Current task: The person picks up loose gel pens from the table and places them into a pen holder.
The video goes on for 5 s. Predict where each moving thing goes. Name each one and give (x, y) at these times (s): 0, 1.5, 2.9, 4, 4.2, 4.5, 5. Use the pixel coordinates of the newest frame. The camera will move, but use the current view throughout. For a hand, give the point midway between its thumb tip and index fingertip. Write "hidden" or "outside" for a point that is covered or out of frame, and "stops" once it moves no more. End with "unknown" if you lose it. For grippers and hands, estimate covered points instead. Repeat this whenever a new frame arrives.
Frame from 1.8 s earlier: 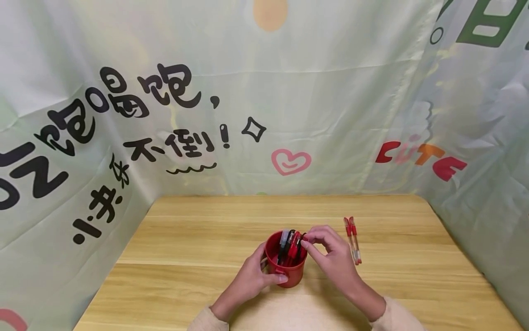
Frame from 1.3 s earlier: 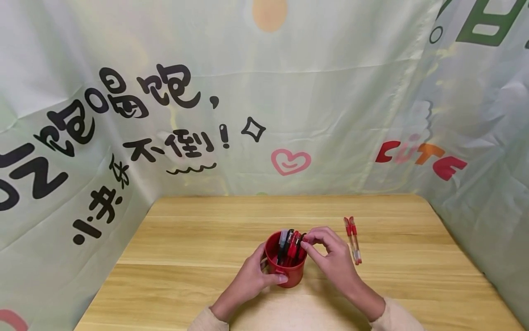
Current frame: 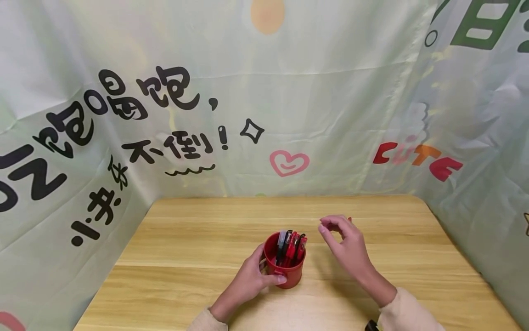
red gel pen with clear barrel: (353, 240) (353, 240) (358, 243) (364, 245) (363, 246) (360, 243) (352, 242)
right hand: (325, 227) (358, 209) (360, 223) (360, 220) (359, 219) (356, 215) (348, 212)

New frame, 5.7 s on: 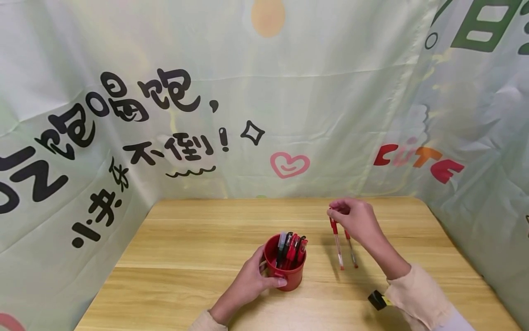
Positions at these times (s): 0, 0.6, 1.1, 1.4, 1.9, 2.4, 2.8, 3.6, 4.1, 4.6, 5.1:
red gel pen with clear barrel: (337, 241) (325, 235) (320, 233) (316, 232) (314, 234) (311, 234) (308, 240) (302, 250) (301, 252) stops
right hand: (334, 211) (328, 206) (325, 203) (325, 202) (325, 208) (324, 207) (321, 215) (316, 232) (314, 236) (312, 242) (309, 242)

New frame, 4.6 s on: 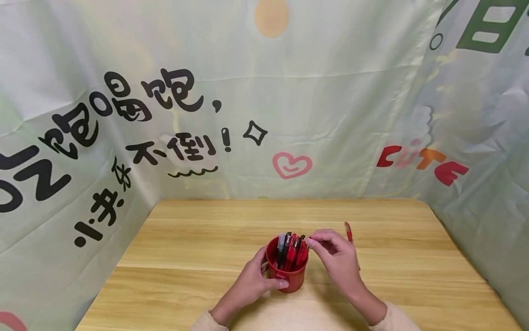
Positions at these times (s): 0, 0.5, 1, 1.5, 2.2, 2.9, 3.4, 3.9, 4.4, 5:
red gel pen with clear barrel: (350, 238) (350, 238) (350, 238) (350, 238) (350, 238) (350, 238) (350, 238) (356, 249) stops
right hand: (314, 243) (312, 243) (310, 243) (309, 244) (324, 227) (341, 216) (349, 214) (351, 220) (353, 229) (351, 232)

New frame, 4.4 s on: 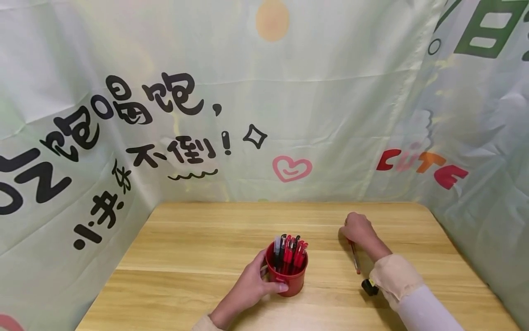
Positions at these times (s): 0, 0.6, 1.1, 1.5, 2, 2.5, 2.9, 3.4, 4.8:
red gel pen with clear barrel: (354, 252) (355, 253) (359, 253) (360, 251) (355, 250) (343, 248) (332, 244) (325, 242) (308, 252)
right hand: (353, 232) (351, 235) (352, 233) (353, 230) (345, 224) (337, 217) (333, 212) (329, 211) (319, 231)

